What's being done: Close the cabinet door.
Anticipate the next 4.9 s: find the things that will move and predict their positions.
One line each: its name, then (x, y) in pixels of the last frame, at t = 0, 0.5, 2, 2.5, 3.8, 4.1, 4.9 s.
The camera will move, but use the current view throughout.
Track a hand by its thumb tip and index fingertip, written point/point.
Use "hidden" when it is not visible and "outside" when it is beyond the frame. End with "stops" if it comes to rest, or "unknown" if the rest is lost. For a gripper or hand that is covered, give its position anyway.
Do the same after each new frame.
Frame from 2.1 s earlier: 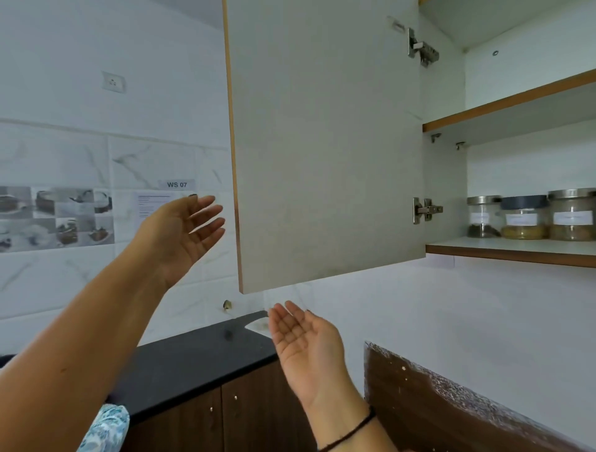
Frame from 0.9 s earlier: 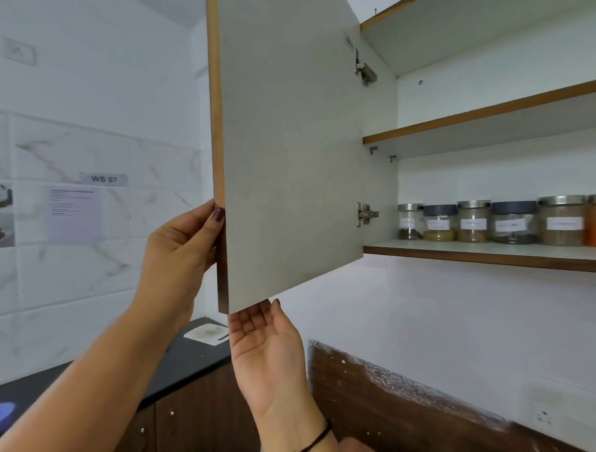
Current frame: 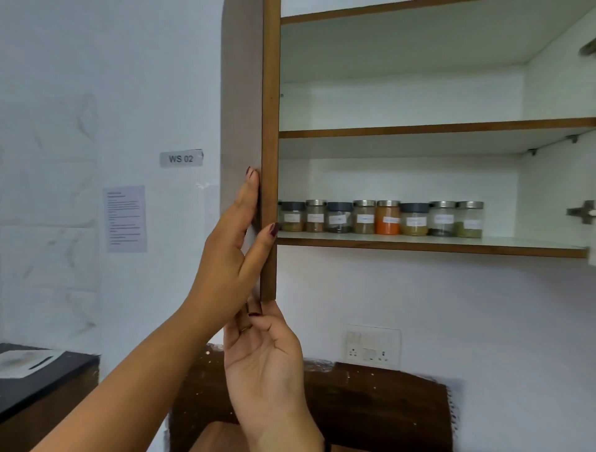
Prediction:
wood-grain cabinet door: (248, 135) (292, 158) (342, 173) (348, 165) (373, 197) stops
left hand: (271, 222)/(252, 171) (357, 227)/(336, 179) (392, 227)/(381, 195) (390, 230)/(381, 200) (407, 218)/(415, 224) (437, 238)/(451, 245) outside
right hand: (243, 323)/(241, 287) (317, 302)/(315, 275) (383, 268)/(376, 251) (385, 264)/(376, 248) (441, 242)/(430, 243) (461, 245)/(453, 250) outside

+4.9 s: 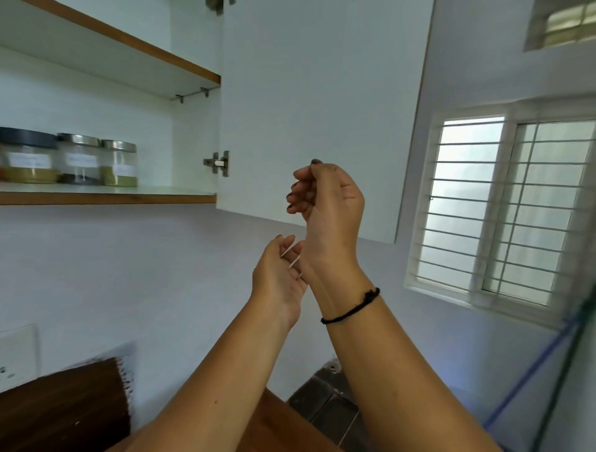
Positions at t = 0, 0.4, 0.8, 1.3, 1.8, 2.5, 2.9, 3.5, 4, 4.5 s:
wood-grain cabinet door: (319, 112) (319, 112) (308, 108) (307, 117) (293, 105) (240, 99) (201, 64) (145, 60) (126, 51) (124, 54)
left hand: (286, 242)/(299, 241) (357, 242)/(373, 249) (364, 232)/(392, 240) (346, 229)/(368, 229) (309, 229)/(333, 228) (228, 232)/(260, 231) (138, 234)/(191, 223) (22, 221)/(107, 216) outside/(41, 199) outside/(15, 196)
right hand: (310, 175)/(297, 181) (399, 168)/(392, 166) (421, 176)/(422, 169) (402, 180)/(392, 191) (370, 166)/(343, 184) (250, 156)/(259, 120) (158, 143)/(187, 91) outside/(38, 84) outside outside

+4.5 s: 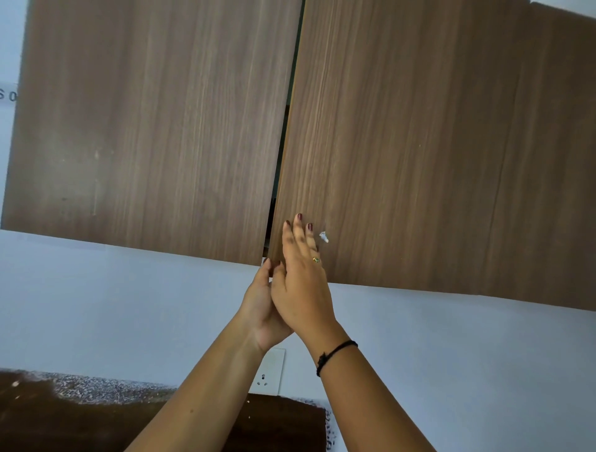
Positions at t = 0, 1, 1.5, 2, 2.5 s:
wood-grain cabinet door: (400, 144) (394, 164) (391, 168) (392, 162) (392, 162)
left hand: (276, 259)/(309, 260) (258, 252)/(299, 261) (260, 253)/(290, 254) (262, 259)/(284, 257) (249, 264)/(280, 273)
right hand: (279, 258)/(287, 219) (259, 262)/(279, 227) (263, 258)/(268, 230) (259, 257)/(263, 234) (252, 260)/(263, 232)

